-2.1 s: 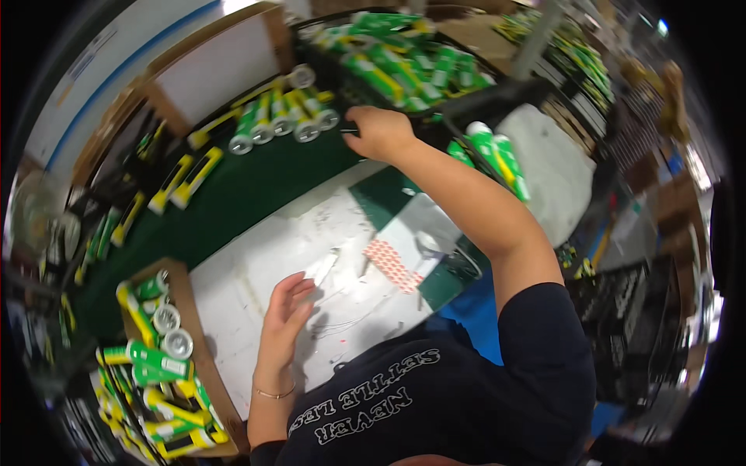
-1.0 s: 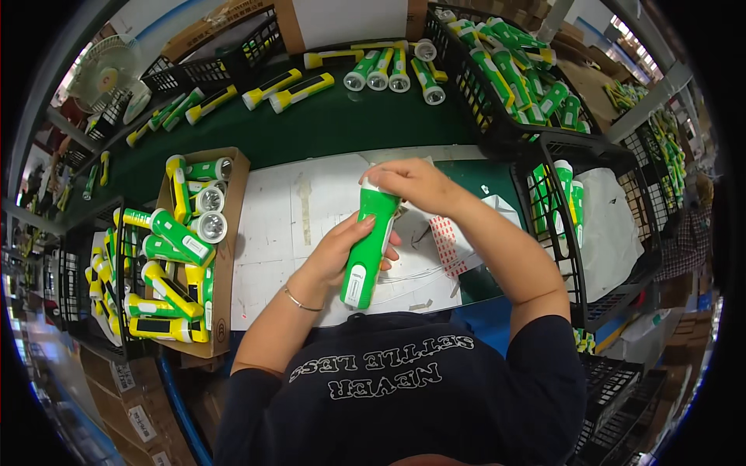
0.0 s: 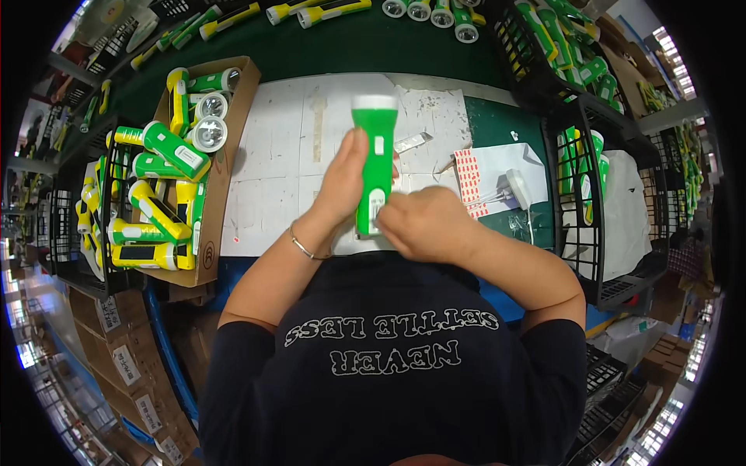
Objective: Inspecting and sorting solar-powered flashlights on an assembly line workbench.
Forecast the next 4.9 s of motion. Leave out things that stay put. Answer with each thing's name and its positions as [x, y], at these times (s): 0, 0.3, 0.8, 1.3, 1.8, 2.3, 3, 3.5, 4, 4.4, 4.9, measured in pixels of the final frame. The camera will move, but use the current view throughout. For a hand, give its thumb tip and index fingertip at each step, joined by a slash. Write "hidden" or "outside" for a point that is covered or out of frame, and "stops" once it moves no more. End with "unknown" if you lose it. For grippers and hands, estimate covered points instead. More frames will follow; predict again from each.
green and yellow solar flashlight: [374, 165] [368, 162] [360, 161] [375, 165] [360, 186] [343, 174] [374, 156] [376, 154] [367, 145] [628, 127] [690, 184]
thin metal pick tool: [405, 155] [390, 165] hidden hidden hidden hidden [409, 152] [408, 150] [419, 171] hidden hidden
white multi-head charging cable: [467, 194] [467, 194] [467, 194] [467, 194] [467, 194] [393, 200] [404, 202] [404, 201] [416, 206] stops
left hand: [357, 128]/[382, 138] [340, 125]/[373, 134] [333, 125]/[376, 140] [380, 188]/[370, 156] [342, 222]/[342, 186] [359, 187]/[339, 153] [379, 181]/[360, 136] [382, 175]/[364, 133] [398, 175]/[387, 129] [371, 155]/[368, 111] [370, 158]/[365, 120]
right hand: [386, 224]/[396, 219] [384, 196]/[399, 196] [367, 222]/[397, 220] [407, 167]/[408, 138] [404, 193]/[389, 141] [381, 178]/[384, 174] [396, 167]/[395, 167] [393, 161]/[393, 163] [391, 187]/[403, 135] [604, 146]/[609, 166] [665, 185]/[662, 190]

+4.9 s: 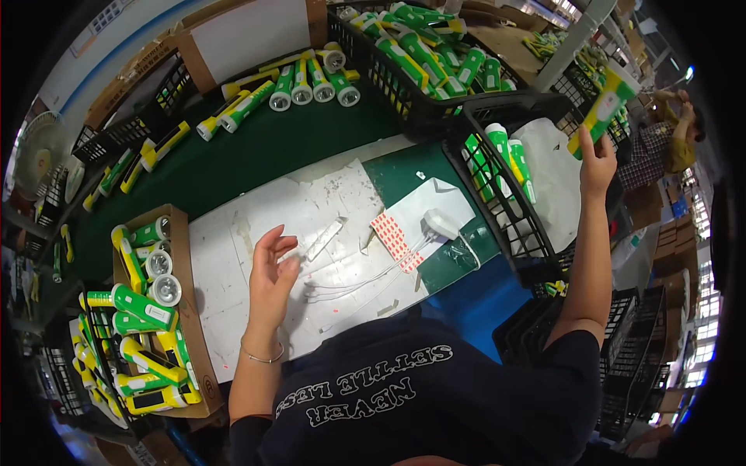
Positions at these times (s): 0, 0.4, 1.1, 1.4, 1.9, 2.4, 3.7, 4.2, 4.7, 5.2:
green and yellow solar flashlight: [601, 112] [513, 143] stops
green and yellow solar flashlight: [339, 83] [339, 83] [350, 83] [317, 222] [294, 265] [301, 262] [308, 261] [300, 273] [295, 256] [307, 248]
thin metal pick tool: hidden hidden [360, 91] [357, 125] [351, 218] [328, 265] hidden hidden hidden [335, 233]
white multi-head charging cable: [359, 282] [359, 282] [359, 282] [359, 282] [359, 282] [359, 282] [359, 282] [359, 282] [337, 279] [344, 281]
left hand: [296, 262]/[281, 228] [297, 254]/[284, 223] [284, 248]/[268, 223] [296, 225]/[299, 205] [275, 238]/[302, 239] [286, 237]/[303, 238] [317, 283]/[300, 259] [301, 312]/[286, 283] [309, 284]/[285, 254] [316, 279]/[287, 247]
right hand: [579, 128]/[579, 133] [520, 130]/[537, 137] [367, 103]/[352, 87] [377, 190]/[354, 188] [341, 237]/[333, 219] [338, 269]/[340, 265] [324, 269]/[310, 228] [326, 276]/[307, 236] [320, 259]/[324, 254] [325, 251]/[331, 254]

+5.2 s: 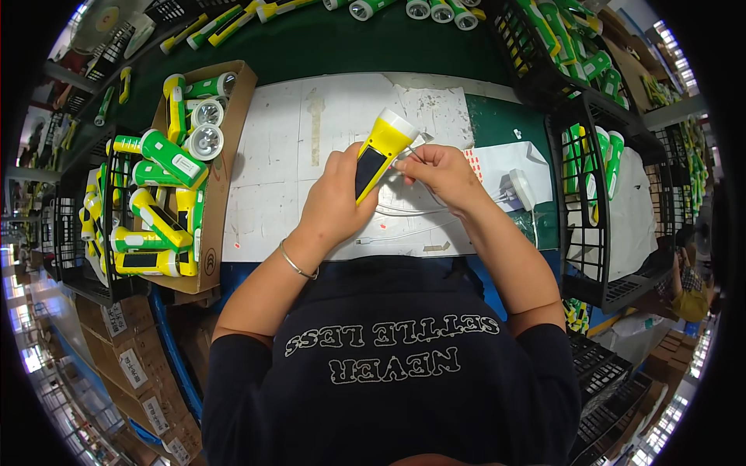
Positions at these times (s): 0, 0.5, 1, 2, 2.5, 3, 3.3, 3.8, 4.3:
green and yellow solar flashlight: [378, 157] [348, 124] [594, 100] [618, 161] stops
green and yellow solar flashlight: [460, 13] [460, 13] [460, 13] [458, 6] [401, 165] [369, 177] [371, 166] [352, 164] [354, 173]
thin metal pick tool: [415, 154] [410, 176] hidden hidden hidden [429, 150] [402, 172] [372, 283] [425, 149]
left hand: [374, 192]/[358, 148] [360, 167]/[336, 131] [371, 171]/[367, 123] [349, 149]/[346, 119] [393, 141]/[417, 150] [361, 141]/[387, 156] [367, 135]/[384, 147] [327, 127]/[360, 135] [353, 142]/[366, 147]
right hand: [398, 168]/[401, 174] [397, 190]/[403, 161] [577, 145]/[576, 152] [457, 28]/[476, 13] [398, 104]/[402, 117] [417, 155]/[422, 145] [409, 180]/[414, 182] [383, 272]/[397, 266] [399, 158]/[427, 177]

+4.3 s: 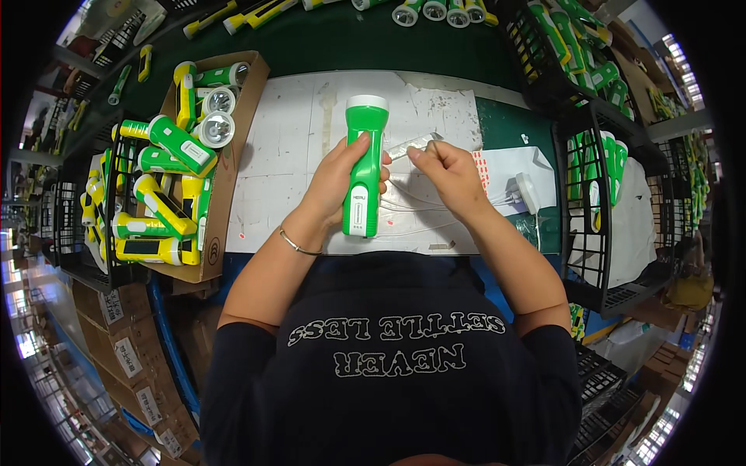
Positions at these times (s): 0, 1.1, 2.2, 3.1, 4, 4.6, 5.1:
green and yellow solar flashlight: [364, 167] [351, 187] [380, 151] [611, 164] [607, 159] hidden hidden
green and yellow solar flashlight: [456, 12] [456, 12] [456, 12] [456, 12] [456, 12] [459, 6] [426, 84]
thin metal pick tool: [435, 147] hidden [420, 153] hidden hidden hidden hidden
left hand: [365, 136]/[377, 142] [352, 222]/[349, 186] [385, 177]/[365, 145] [381, 138]/[386, 111] [378, 140]/[379, 120] [356, 135]/[355, 118] [393, 125]/[389, 91]
right hand: [409, 155]/[436, 175] [393, 192]/[385, 149] [398, 168]/[403, 171] [600, 183]/[617, 194] [593, 179]/[605, 186] [451, 41]/[450, 17] [462, 95]/[442, 54]

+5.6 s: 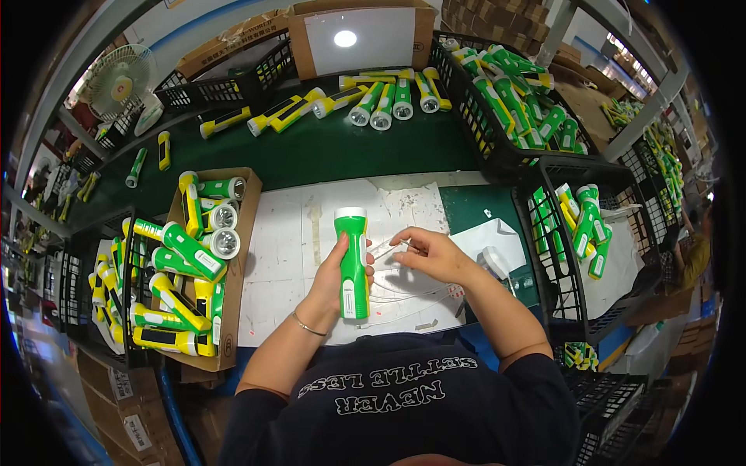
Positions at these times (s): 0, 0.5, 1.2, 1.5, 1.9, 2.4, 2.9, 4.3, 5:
green and yellow solar flashlight: [352, 263] [359, 260] [354, 267] [358, 270] [368, 276] [353, 283] [349, 265] [426, 241] [578, 220]
thin metal pick tool: [403, 243] [381, 269] [376, 273] hidden hidden hidden hidden [457, 252] [483, 163]
white multi-head charging cable: [408, 296] [408, 296] [408, 296] [408, 296] [408, 296] [408, 296] [390, 292] [405, 293] [405, 293]
left hand: [342, 234]/[367, 245] [354, 235]/[367, 242] [356, 246]/[361, 242] [369, 270]/[361, 256] [362, 298]/[355, 268] [353, 314]/[346, 283] [363, 285]/[342, 251] [344, 274]/[335, 236] [350, 271]/[348, 237]
right hand: [396, 260]/[391, 245] [392, 276]/[395, 272] [364, 289]/[392, 287] [390, 258]/[395, 244] [394, 285]/[382, 242] [378, 291]/[367, 252] [375, 273]/[376, 268] [418, 263]/[445, 225] [588, 245]/[606, 242]

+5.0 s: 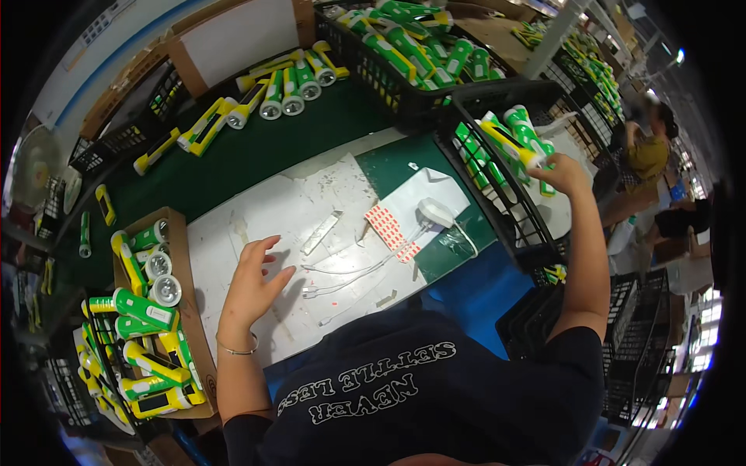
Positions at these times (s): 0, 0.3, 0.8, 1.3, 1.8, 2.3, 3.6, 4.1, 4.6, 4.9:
green and yellow solar flashlight: [513, 146] [508, 156] [499, 177] stops
green and yellow solar flashlight: [290, 90] [290, 90] [296, 104] [303, 257] [303, 265] [306, 265] [296, 273] [296, 269] [300, 249] [304, 248]
thin metal pick tool: [390, 119] [391, 94] [368, 141] [338, 208] [341, 247] hidden hidden hidden [333, 237] [330, 237]
left hand: [291, 273]/[277, 241] [293, 266]/[279, 236] [281, 257]/[262, 230] [293, 232]/[304, 226] [288, 239]/[308, 241] [275, 242]/[301, 238] [309, 311]/[293, 284] [311, 286]/[293, 266] [311, 277]/[281, 252] [313, 279]/[283, 254]
right hand: [531, 168]/[550, 159] [390, 107]/[395, 85] [301, 135]/[292, 109] [325, 222]/[324, 194] [345, 256]/[349, 250] [344, 315]/[349, 307] [325, 270]/[308, 239] [319, 257]/[326, 253] stops

